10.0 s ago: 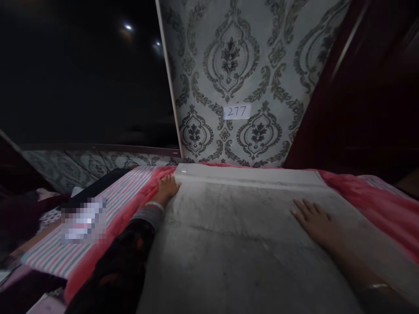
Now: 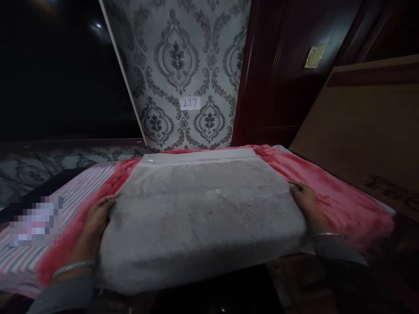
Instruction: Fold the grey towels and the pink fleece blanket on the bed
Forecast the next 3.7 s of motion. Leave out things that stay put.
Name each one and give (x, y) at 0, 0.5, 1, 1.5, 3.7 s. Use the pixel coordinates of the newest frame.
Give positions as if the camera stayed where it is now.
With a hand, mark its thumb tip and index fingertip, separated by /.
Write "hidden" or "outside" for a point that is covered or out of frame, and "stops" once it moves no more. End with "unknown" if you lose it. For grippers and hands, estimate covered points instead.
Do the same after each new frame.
left hand: (115, 200)/(114, 199) (170, 202)/(170, 197) (166, 198)/(166, 201) (163, 196)/(162, 201) (133, 200)/(132, 204)
right hand: (291, 187)/(288, 183) (249, 190)/(244, 185) (251, 188)/(247, 190) (254, 186)/(250, 188) (283, 185)/(278, 184)

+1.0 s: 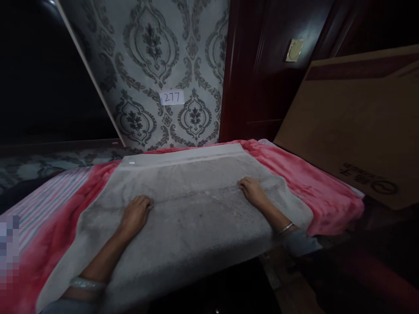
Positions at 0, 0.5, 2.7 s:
left hand: (150, 205)/(150, 209) (147, 204)/(146, 210) (110, 213)/(110, 217)
right hand: (240, 185)/(236, 187) (243, 183)/(239, 186) (269, 180)/(266, 179)

